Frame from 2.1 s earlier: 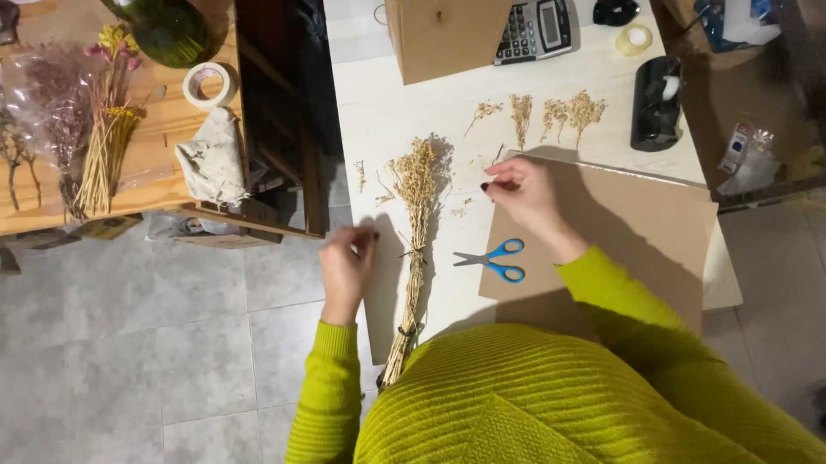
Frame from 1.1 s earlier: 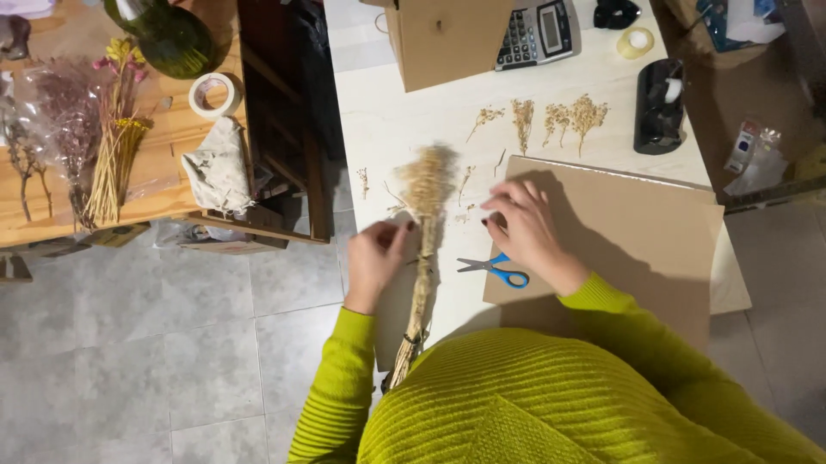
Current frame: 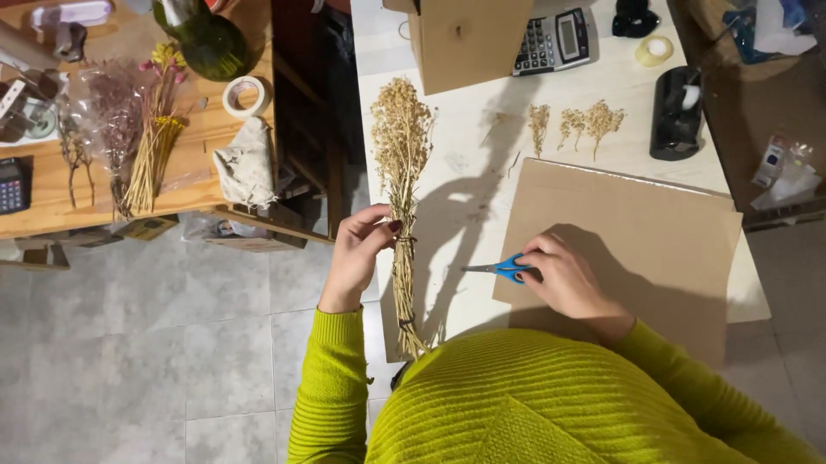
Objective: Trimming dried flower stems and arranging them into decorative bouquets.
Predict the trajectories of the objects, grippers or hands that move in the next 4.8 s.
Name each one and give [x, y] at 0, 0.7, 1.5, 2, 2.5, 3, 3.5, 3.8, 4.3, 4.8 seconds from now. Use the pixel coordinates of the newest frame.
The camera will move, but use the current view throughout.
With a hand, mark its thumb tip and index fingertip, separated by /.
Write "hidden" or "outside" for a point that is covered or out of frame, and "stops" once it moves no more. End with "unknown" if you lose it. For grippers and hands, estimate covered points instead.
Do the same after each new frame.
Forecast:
tied bunch of cream dried flowers: [404, 217] [422, 220] [442, 227] [447, 224] [448, 225] [447, 229] [442, 232] stops
blue-handled scissors: [503, 268] [507, 253] [501, 233] [519, 190] [478, 196] [470, 199] [476, 197] [474, 196] [456, 197] [464, 196]
left hand: [392, 227]/[396, 214] [432, 234]/[416, 213] [434, 208]/[422, 201] [434, 203]/[440, 194] [452, 201]/[451, 195] [445, 195]/[440, 195] [431, 204]/[429, 204] [426, 204]/[426, 202] [432, 206]/[428, 205] [440, 215]/[426, 199]
right hand: [522, 277]/[520, 264] [527, 264]/[526, 251] [518, 247]/[525, 234] [514, 207]/[498, 202] [482, 217]/[473, 207] [477, 219]/[476, 215] [478, 217]/[467, 206] [476, 214]/[464, 202] [465, 215]/[467, 203] [469, 213]/[456, 196]

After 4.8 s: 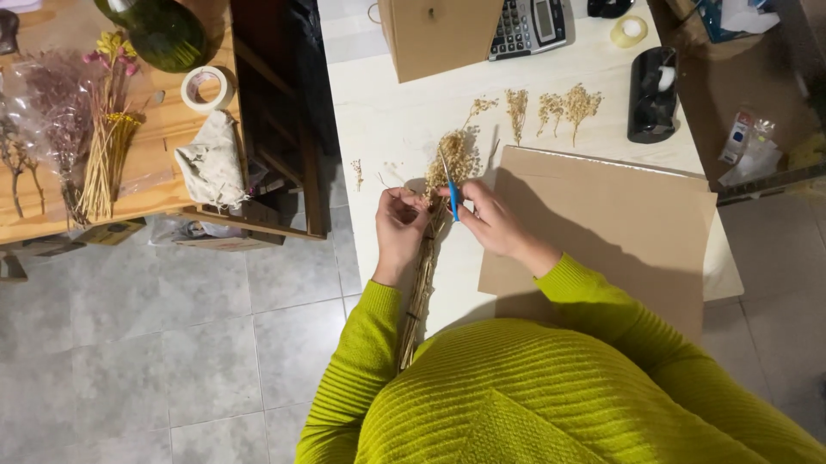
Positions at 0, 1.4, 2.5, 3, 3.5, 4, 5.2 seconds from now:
tied bunch of cream dried flowers: [430, 232] [440, 231] [424, 226] [425, 226] [427, 229] [427, 223] [450, 232]
blue-handled scissors: [452, 191] [418, 195] [693, 88] [486, 191] [484, 188] [501, 207] hidden
left hand: [427, 210]/[412, 194] [419, 214]/[412, 210] [401, 214]/[397, 211] [410, 216]/[404, 213] [427, 217]/[411, 203] [423, 220]/[417, 212] [440, 229]/[436, 225]
right hand: [457, 208]/[443, 191] [432, 198]/[440, 191] [670, 110]/[673, 112] [494, 211]/[494, 204] [480, 208]/[478, 197] [510, 219]/[520, 217] [454, 236]/[443, 226]

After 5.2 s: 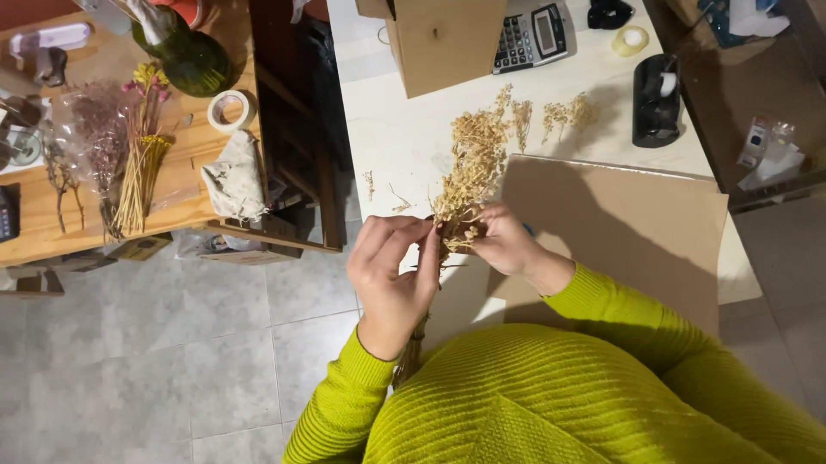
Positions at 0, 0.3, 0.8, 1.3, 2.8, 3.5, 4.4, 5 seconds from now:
tied bunch of cream dried flowers: [447, 235] [450, 237] [460, 235] [478, 244] [448, 191] [444, 204] stops
small cream dried flower sprig: hidden [441, 201] [426, 190] [400, 115] hidden hidden hidden hidden
left hand: [434, 228]/[429, 225] [415, 226]/[412, 225] [396, 209]/[393, 211] [376, 152]/[373, 157] [424, 151]/[413, 142] [395, 139]/[390, 140] [418, 137]/[416, 112] [394, 135]/[398, 131]
right hand: [452, 241]/[442, 232] [471, 240]/[459, 232] [473, 241]/[469, 235] [483, 240]/[473, 232] [460, 168]/[433, 149] [458, 177]/[441, 172] [439, 126]/[465, 67] [458, 114]/[470, 70]

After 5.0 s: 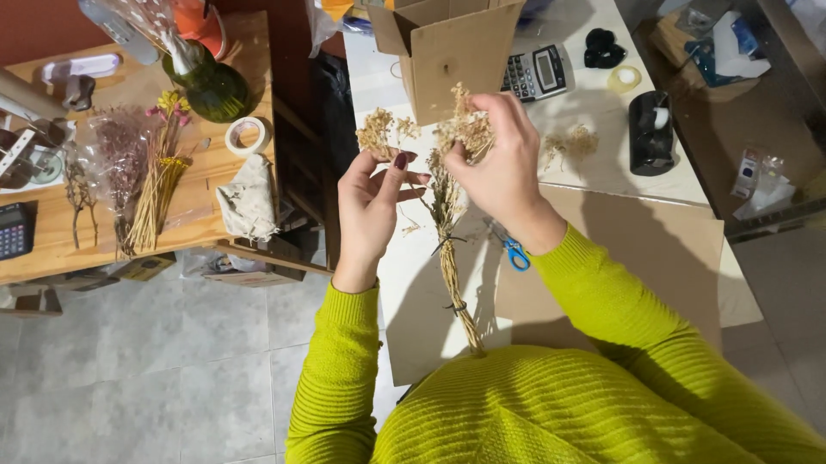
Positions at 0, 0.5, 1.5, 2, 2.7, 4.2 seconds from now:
blue-handled scissors: [510, 246] [510, 246] [518, 230] [477, 214] [476, 209] [462, 292]
left hand: [401, 161]/[405, 158] [423, 198]/[405, 164] [428, 196]/[425, 183] [444, 208]/[441, 174] [446, 182]/[457, 184] [447, 205]/[440, 195]
right hand: [460, 143]/[471, 105] [491, 177]/[523, 129] [536, 237]/[530, 219] [514, 237]/[535, 220] [511, 217]/[510, 202] [459, 309]/[456, 294]

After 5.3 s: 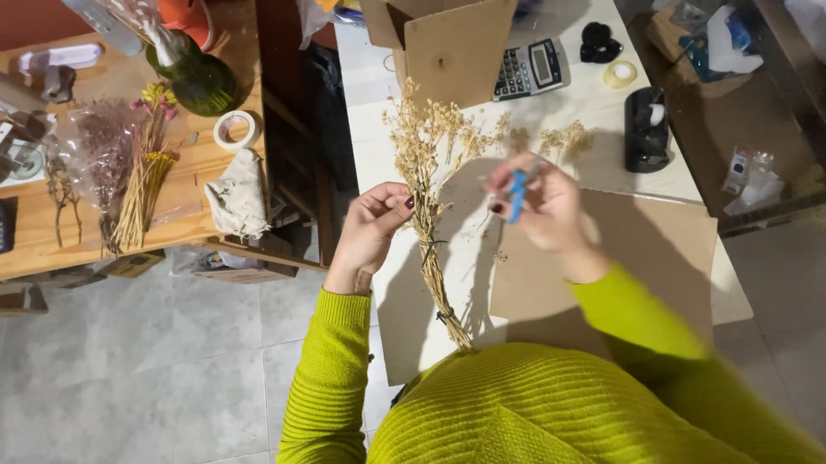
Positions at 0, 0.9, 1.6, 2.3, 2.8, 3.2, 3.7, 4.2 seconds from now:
tied bunch of cream dried flowers: [425, 219] [422, 217] [428, 222] [434, 220] [443, 218] [449, 218] stops
blue-handled scissors: [518, 191] [499, 165] [493, 189] [525, 155] [478, 198] [485, 191] [487, 186] [487, 209]
left hand: [411, 206]/[410, 195] [406, 203]/[408, 191] [415, 206]/[420, 192] [422, 205]/[420, 194] [445, 203]/[428, 184] [440, 206]/[423, 191] [430, 201]/[421, 189] [444, 207]/[437, 201]
right hand: [499, 207]/[503, 181] [479, 183]/[490, 170] [519, 204]/[518, 180] [536, 172]/[534, 158] [465, 213]/[467, 189] [476, 208]/[479, 198] [479, 209]/[485, 200] [476, 228]/[470, 198]

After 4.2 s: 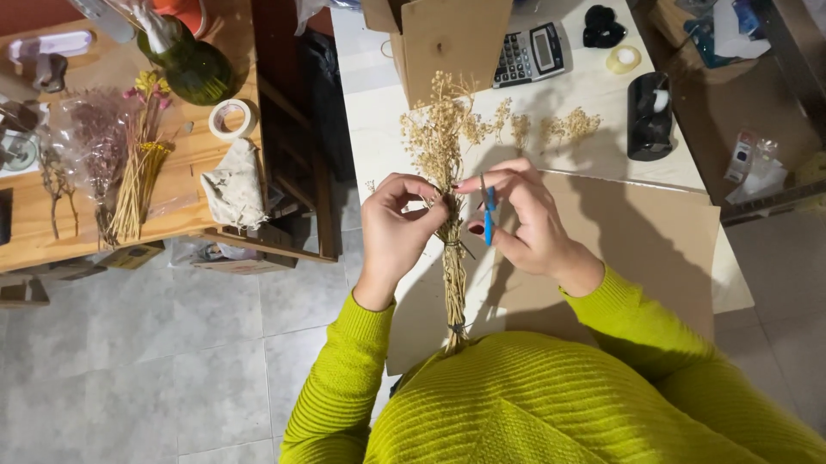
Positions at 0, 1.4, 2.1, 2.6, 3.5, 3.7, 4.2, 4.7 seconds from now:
tied bunch of cream dried flowers: [449, 217] [461, 216] [467, 207] [464, 211] [470, 211] [470, 210] [473, 208] [465, 210]
blue-handled scissors: [488, 206] [479, 202] [511, 175] [506, 198] [510, 196] [502, 185] [492, 175] [516, 140]
left hand: [444, 203]/[436, 196] [439, 185]/[440, 178] [451, 201]/[440, 188] [450, 195]/[429, 199] [461, 198]/[439, 188] [458, 199]/[433, 192] [466, 202]/[467, 175] [455, 195]/[445, 169]
right hand: [477, 225]/[471, 194] [474, 222]/[477, 165] [491, 199]/[499, 180] [491, 216]/[487, 159] [544, 222]/[563, 186] [538, 201]/[576, 171] [522, 186]/[547, 147] [546, 158]/[540, 139]

